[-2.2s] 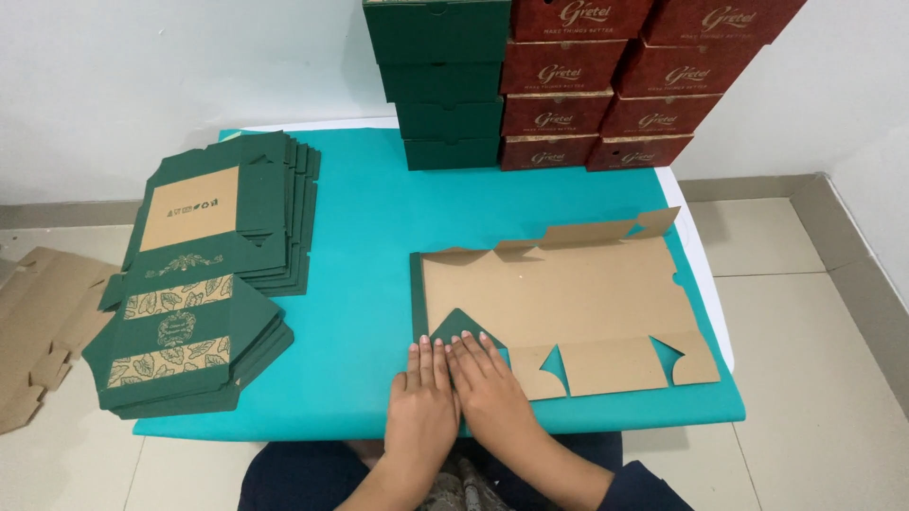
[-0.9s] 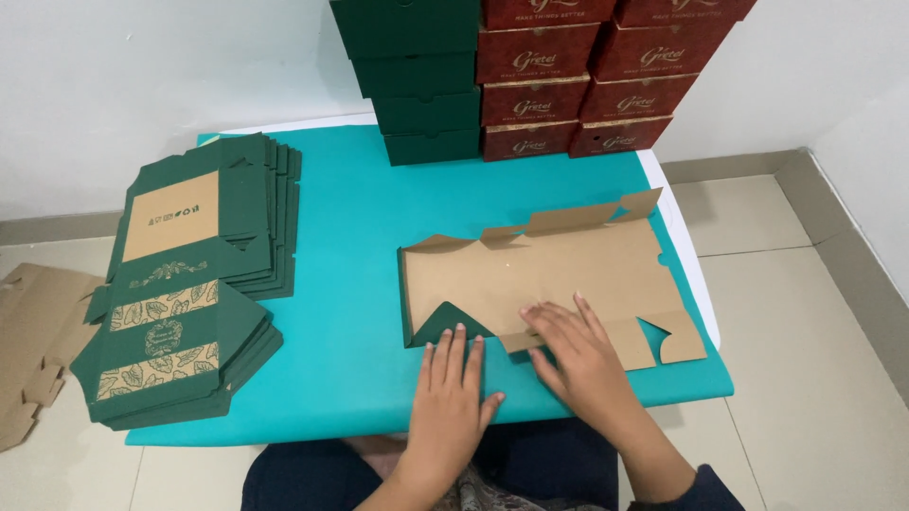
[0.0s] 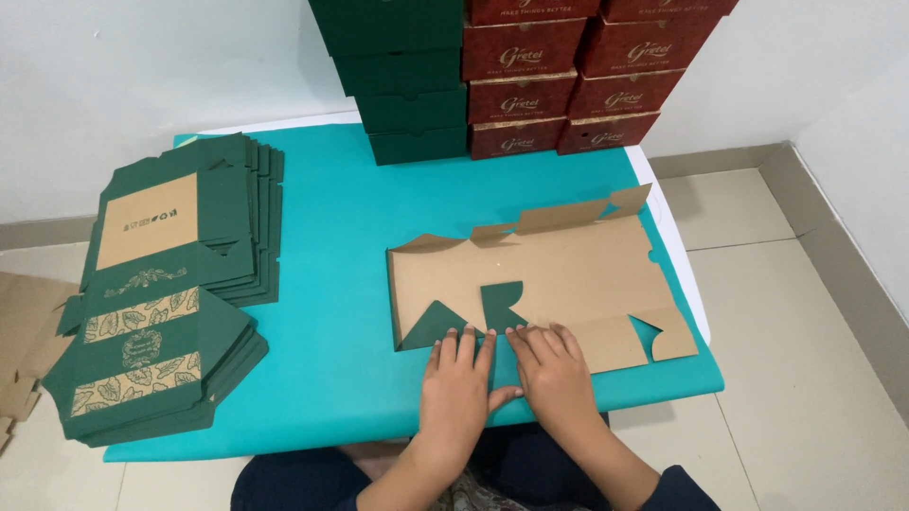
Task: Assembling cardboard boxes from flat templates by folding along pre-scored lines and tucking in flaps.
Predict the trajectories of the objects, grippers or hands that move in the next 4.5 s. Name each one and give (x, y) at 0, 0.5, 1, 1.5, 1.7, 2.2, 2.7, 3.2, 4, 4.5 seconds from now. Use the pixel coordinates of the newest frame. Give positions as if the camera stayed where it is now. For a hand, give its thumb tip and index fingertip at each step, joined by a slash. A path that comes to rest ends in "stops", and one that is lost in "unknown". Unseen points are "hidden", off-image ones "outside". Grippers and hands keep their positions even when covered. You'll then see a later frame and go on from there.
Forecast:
green cardboard box: (528, 278) (528, 274) (524, 281) (471, 287) stops
left hand: (520, 392)/(483, 331) (522, 396)/(485, 330) (519, 396)/(478, 332) (497, 399)/(459, 344) (520, 410)/(467, 331) (518, 412)/(476, 331) (529, 416)/(471, 332) (526, 411)/(471, 333) (526, 409)/(471, 333) (587, 411)/(564, 324)
right hand: (513, 363)/(510, 329) (519, 360)/(512, 329) (537, 393)/(527, 339) (562, 366)/(554, 348) (558, 314)/(557, 294) (494, 366)/(490, 326) (562, 360)/(566, 322) (545, 359)/(542, 324) (555, 358)/(557, 325) (590, 392)/(608, 328)

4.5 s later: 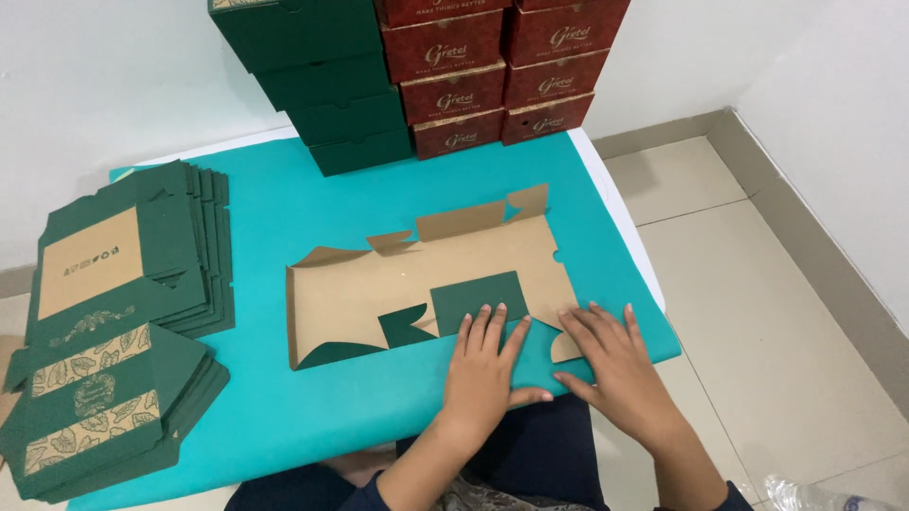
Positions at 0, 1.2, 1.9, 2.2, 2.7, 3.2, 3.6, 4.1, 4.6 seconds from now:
green cardboard box: (426, 287) (431, 291) (421, 285) (419, 286) (411, 289) (408, 289) (407, 284) (404, 290) (414, 272)
left hand: (552, 398)/(521, 315) (533, 366)/(504, 308) (483, 305)/(484, 303) (481, 305)/(484, 302) (478, 312)/(482, 293) (484, 316)/(480, 303) (454, 331)/(437, 314) (401, 359)/(395, 356) (445, 319)/(446, 323)
right hand: (554, 379)/(564, 314) (567, 329)/(587, 278) (517, 306)/(510, 276) (516, 303)/(509, 282) (502, 316)/(491, 283) (512, 319)/(496, 275) (490, 313)/(486, 297) (489, 314)/(488, 300) (487, 307)/(483, 299)

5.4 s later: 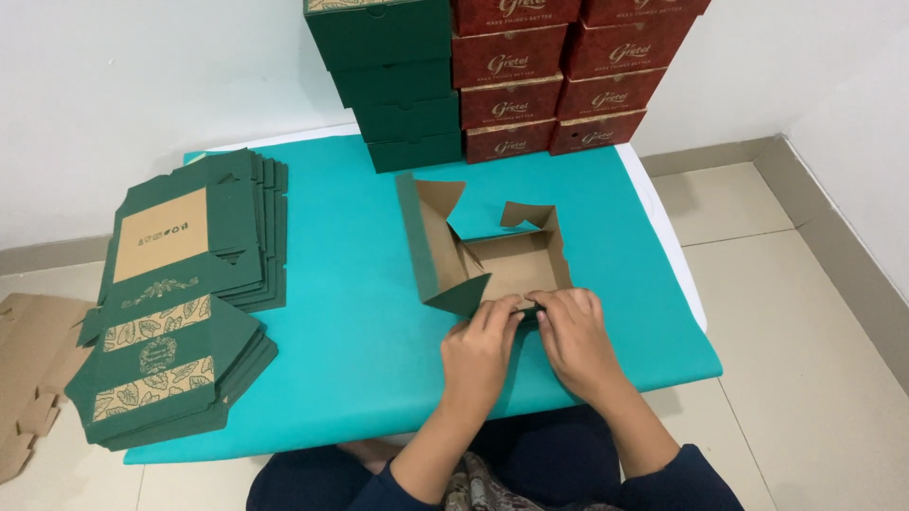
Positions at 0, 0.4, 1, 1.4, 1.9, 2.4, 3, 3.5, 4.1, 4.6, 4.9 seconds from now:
green cardboard box: (486, 258) (493, 259) (510, 255) (517, 248) (529, 251) (534, 247) (539, 247) (535, 245) (533, 244) (528, 245) (524, 244)
left hand: (519, 312)/(518, 304) (520, 315)/(522, 315) (460, 313)/(463, 276) (526, 364)/(529, 329) (475, 316)/(488, 293) (493, 319)/(496, 289) (488, 308)/(489, 293) (494, 315)/(494, 295) (498, 325)/(492, 308) (479, 313)/(469, 314) (475, 313)/(468, 315)
right hand: (540, 309)/(527, 300) (554, 300)/(540, 287) (525, 341)/(523, 328) (633, 304)/(615, 275) (524, 345)/(519, 331) (553, 299)/(545, 267) (578, 301)/(573, 299) (549, 295)/(542, 291) (522, 311)/(509, 298) stops

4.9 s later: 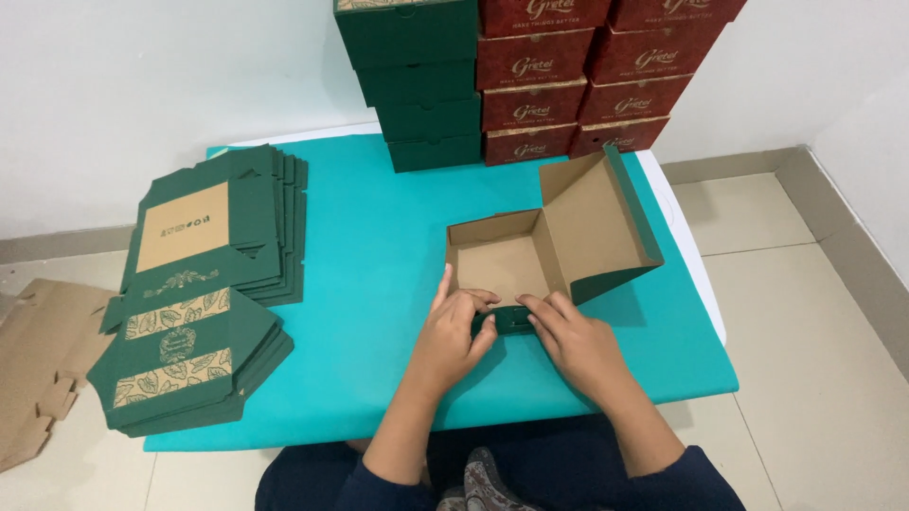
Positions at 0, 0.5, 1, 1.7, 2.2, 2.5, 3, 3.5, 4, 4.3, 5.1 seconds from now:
green cardboard box: (543, 248) (543, 251) (544, 248) (525, 254) (521, 286) (519, 290) (524, 310) stops
left hand: (491, 316)/(484, 317) (496, 316)/(489, 293) (505, 316)/(512, 308) (452, 290)/(439, 263) (459, 285)/(447, 251) (453, 288)/(449, 258) (461, 297)/(454, 249) (468, 323)/(461, 268) (454, 311)/(457, 265) (455, 317)/(458, 266) (454, 321)/(457, 267)
right hand: (534, 319)/(520, 301) (535, 321)/(521, 304) (539, 317)/(521, 302) (552, 313)/(540, 319) (576, 300)/(570, 316) (595, 297)/(582, 301) (608, 253)/(582, 221) (585, 317)/(580, 266) (603, 301)/(576, 255) (602, 306)/(577, 256) (597, 327)/(579, 267)

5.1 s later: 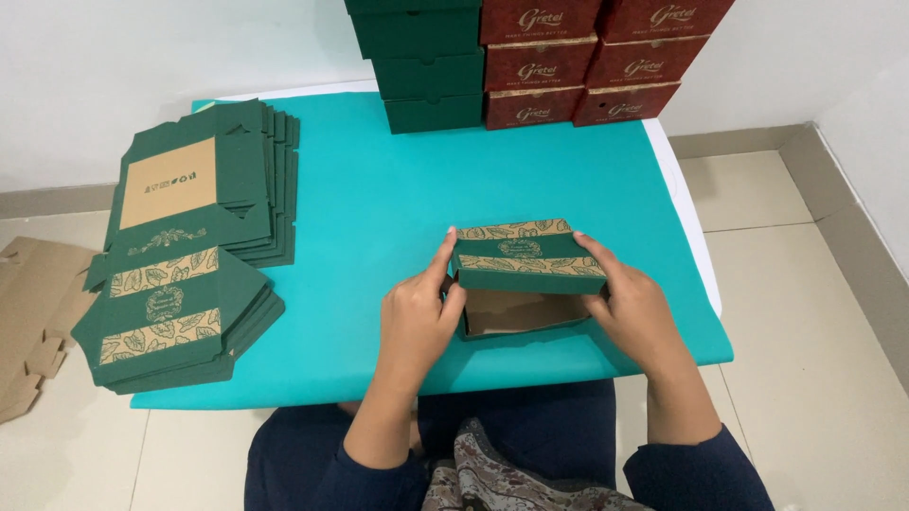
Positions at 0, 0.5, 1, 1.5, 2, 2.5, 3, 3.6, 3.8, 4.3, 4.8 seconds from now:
green cardboard box: (527, 275) (524, 277) (520, 278) (521, 278) (519, 277) (518, 278) (525, 233) outside outside outside outside
left hand: (449, 286)/(453, 229) (446, 289)/(450, 231) (456, 335)/(453, 258) (457, 287)/(445, 250) (464, 335)/(465, 321) (468, 339)/(462, 333) (429, 320)/(412, 298) (445, 324)/(438, 315) (444, 326)/(439, 319) (354, 315)/(343, 289) (196, 332)/(182, 321)
right hand: (595, 295)/(580, 234) (594, 297)/(576, 237) (602, 312)/(581, 259) (596, 297)/(582, 268) (586, 325)/(582, 311) (575, 330)/(576, 320) (599, 273)/(605, 268) outside outside (481, 197)/(479, 147) (517, 296)/(516, 264)

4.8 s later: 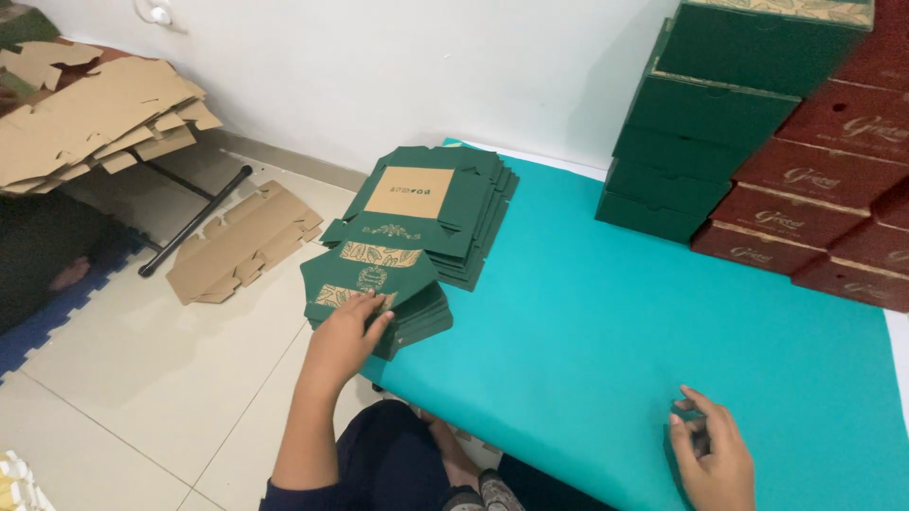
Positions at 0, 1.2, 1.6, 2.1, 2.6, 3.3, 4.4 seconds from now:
flat green box template: (389, 231) (455, 252) (651, 302) (701, 364) (702, 379) (693, 373) (686, 368)
left hand: (387, 317)/(378, 302) (373, 153)/(368, 121) (639, 223)/(684, 162) (638, 499)/(661, 447) (640, 477)/(666, 440) outside/(659, 445) outside/(641, 452)
right hand: (674, 427)/(686, 394) (723, 415)/(829, 341) (811, 439)/(804, 435) (784, 479)/(846, 446) (720, 501)/(724, 473) (654, 486)/(669, 460) outside/(712, 483)

